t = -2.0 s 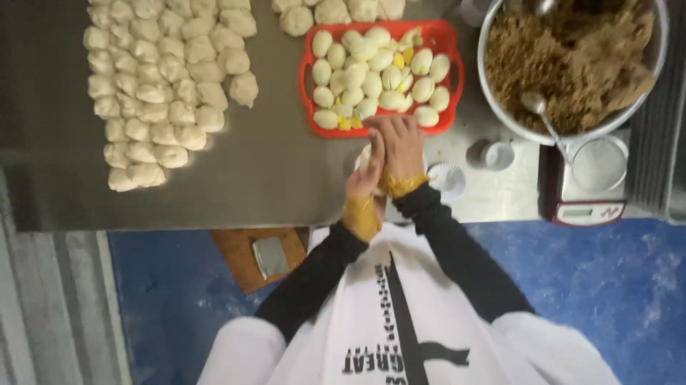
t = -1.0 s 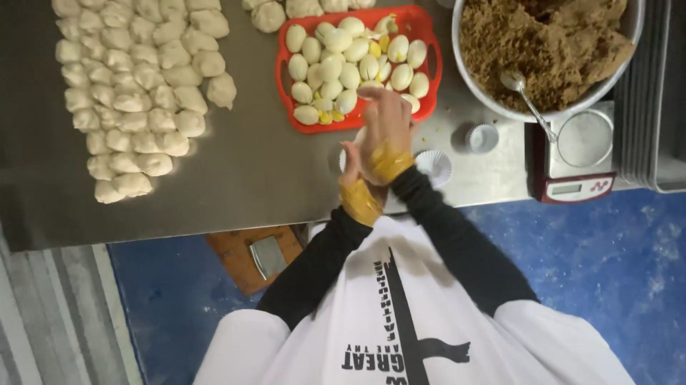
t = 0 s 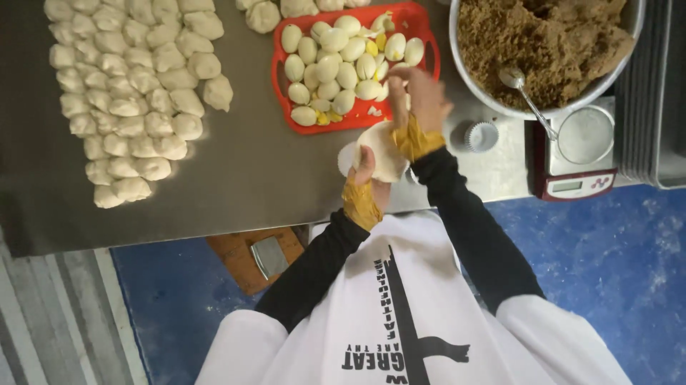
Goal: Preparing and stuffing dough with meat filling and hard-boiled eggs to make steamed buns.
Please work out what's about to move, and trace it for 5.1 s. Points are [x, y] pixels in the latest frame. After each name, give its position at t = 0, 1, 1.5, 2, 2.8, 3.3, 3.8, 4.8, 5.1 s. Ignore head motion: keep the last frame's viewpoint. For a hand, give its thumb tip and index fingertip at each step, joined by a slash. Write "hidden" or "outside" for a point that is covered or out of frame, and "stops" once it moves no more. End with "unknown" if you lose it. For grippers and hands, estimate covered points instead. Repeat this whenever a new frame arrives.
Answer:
dough wrapper / stuffed bun: [381, 151] [380, 151] [406, 167] [414, 150] [412, 159] [392, 167] [381, 171] [371, 172] [370, 167]
metal spoon: [530, 102] [530, 102] [530, 102] [530, 102] [530, 102] [522, 98] [532, 58] [486, 78] [479, 80]
left hand: [372, 154]/[380, 138] [385, 158]/[388, 148] [400, 176]/[399, 151] [407, 151]/[416, 147] [408, 163]/[410, 144] [389, 173]/[387, 149] [376, 174]/[376, 157] [369, 174]/[366, 156] [369, 174]/[366, 153]
right hand: [390, 86]/[387, 80] [391, 144]/[404, 124] [415, 162]/[416, 152] [434, 132]/[432, 123] [449, 138]/[456, 125] [523, 126]/[531, 116] [531, 77]/[525, 50] [497, 91]/[487, 71] [493, 94]/[482, 72]

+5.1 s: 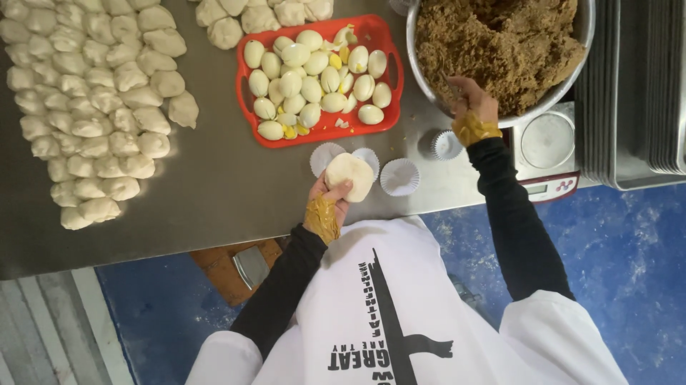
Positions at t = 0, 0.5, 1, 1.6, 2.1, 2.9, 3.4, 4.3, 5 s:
dough wrapper / stuffed bun: [349, 176] [393, 122] [432, 88] [407, 107] [394, 142] [373, 163] [366, 167] [293, 193] [281, 183]
metal spoon: [449, 88] [484, 80] [460, 104] [436, 120] [489, 96] [481, 101] stops
left hand: [348, 183]/[345, 162] [375, 113]/[385, 102] [417, 74]/[426, 67] [391, 110]/[394, 88] [389, 147]/[389, 117] [377, 175]/[367, 140] [368, 171]/[366, 147] [294, 193]/[287, 179] [273, 182]/[272, 170]
right hand: [466, 99]/[454, 79] [492, 104]/[486, 80] [479, 142]/[467, 109] [465, 149]/[454, 125] [504, 119]/[497, 99] [398, 175]/[396, 151] [387, 171]/[390, 158] [310, 150]/[312, 133] [316, 122]/[318, 113]

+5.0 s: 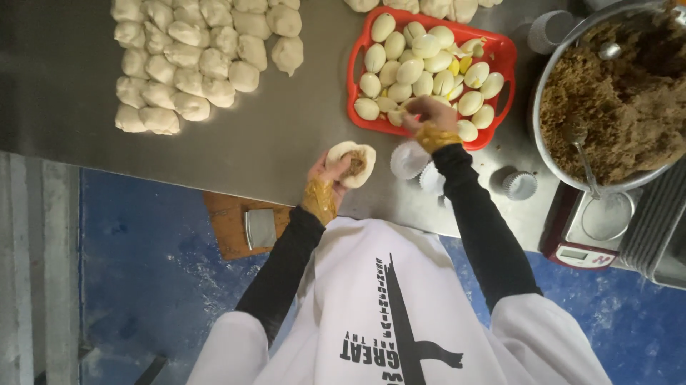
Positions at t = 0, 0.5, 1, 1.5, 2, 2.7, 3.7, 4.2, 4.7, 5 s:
dough wrapper / stuffed bun: [352, 164] [381, 150] [404, 137] [415, 157] [419, 172] [432, 177] [430, 164] [432, 174] stops
hard-boiled egg piece: [398, 118] [431, 118] [406, 130] [413, 147] [413, 160] hidden hidden [433, 170] stops
left hand: [346, 160]/[346, 146] [375, 144]/[377, 133] [400, 133]/[399, 124] [405, 147]/[410, 134] [414, 163]/[420, 149] [427, 171]/[433, 154] [432, 163]/[432, 141] [439, 176]/[434, 151] [441, 178]/[443, 153] [441, 178]/[446, 155]
right hand: [403, 117]/[408, 110] [443, 118]/[441, 110] [428, 137]/[430, 130] [437, 150]/[438, 134] [437, 170]/[431, 156] [447, 180]/[441, 167] [454, 175]/[450, 163] [454, 187]/[460, 170] [453, 180]/[457, 174] [454, 181]/[460, 168]

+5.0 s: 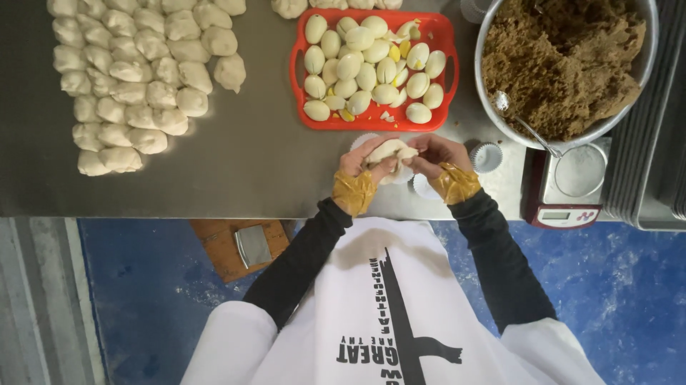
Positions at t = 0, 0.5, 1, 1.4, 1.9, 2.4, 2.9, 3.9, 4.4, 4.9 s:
left hand: [395, 160]/[396, 138] [391, 170]/[399, 146] [381, 150]/[386, 132] [379, 152]/[379, 128] [384, 152]/[384, 129] [384, 154]/[388, 131] [385, 159]/[390, 129] [387, 153]/[391, 135] [380, 147]/[398, 139] [375, 132]/[400, 132]
right hand: [410, 161]/[414, 147] [400, 166]/[405, 149] [405, 165]/[411, 150] [398, 169]/[403, 156] [402, 163]/[410, 146] [399, 168]/[406, 156] [398, 160]/[403, 146] [402, 165]/[408, 155] [394, 168]/[401, 155] [410, 157]/[420, 149]

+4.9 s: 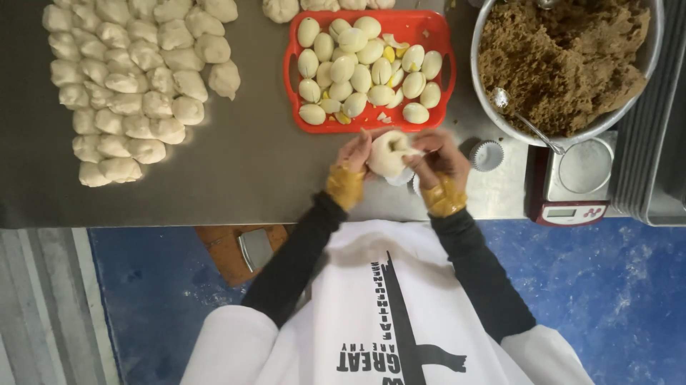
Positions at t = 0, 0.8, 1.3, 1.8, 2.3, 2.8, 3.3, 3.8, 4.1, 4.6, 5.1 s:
dough wrapper / stuffed bun: [391, 153] [391, 155] [383, 159] [380, 164] [372, 188] [383, 195] [404, 157] [381, 165] [374, 170] [378, 202] [380, 213]
white paper bun liner: hidden hidden hidden hidden [397, 163] [397, 163] [400, 158] [381, 169] [373, 173] [377, 205] [380, 218]
left hand: [367, 134]/[395, 131] [369, 132]/[393, 132] [364, 112]/[403, 146] [363, 121]/[397, 149] [377, 180]/[371, 160] [350, 200]/[348, 170] [332, 176]/[336, 161] [355, 153]/[380, 139] [382, 179]/[374, 144] [384, 220]/[383, 174] [385, 232]/[393, 181]
right hand: [404, 157]/[414, 149] [405, 163]/[411, 153] [390, 170]/[393, 157] [393, 175]/[391, 146] [383, 197]/[380, 174] [389, 200]/[385, 179] [402, 168]/[411, 145] [379, 185]/[393, 154] [380, 195]/[398, 157] [377, 176]/[372, 168] [385, 198]/[368, 191]

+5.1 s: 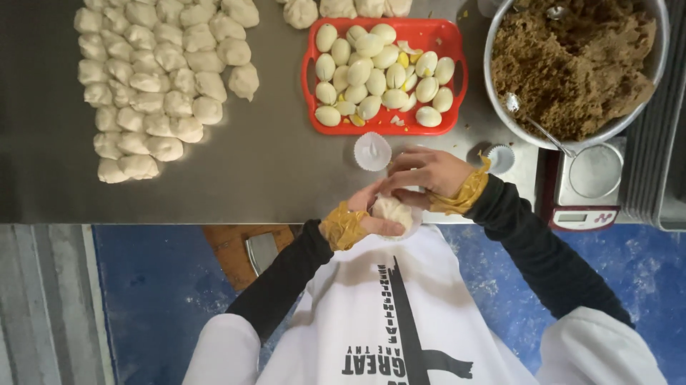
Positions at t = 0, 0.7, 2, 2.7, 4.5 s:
dough wrapper / stuffed bun: [394, 213] [369, 177] outside outside hidden
white paper bun liner: [396, 216] [368, 178] outside outside hidden
left hand: [400, 231]/[407, 183] [340, 156]/[374, 155] [445, 191]/[450, 186] [486, 181]/[477, 176] [256, 212]/[259, 206]
right hand: [401, 197]/[384, 189] [375, 199]/[377, 171] outside outside [594, 140]/[621, 114]

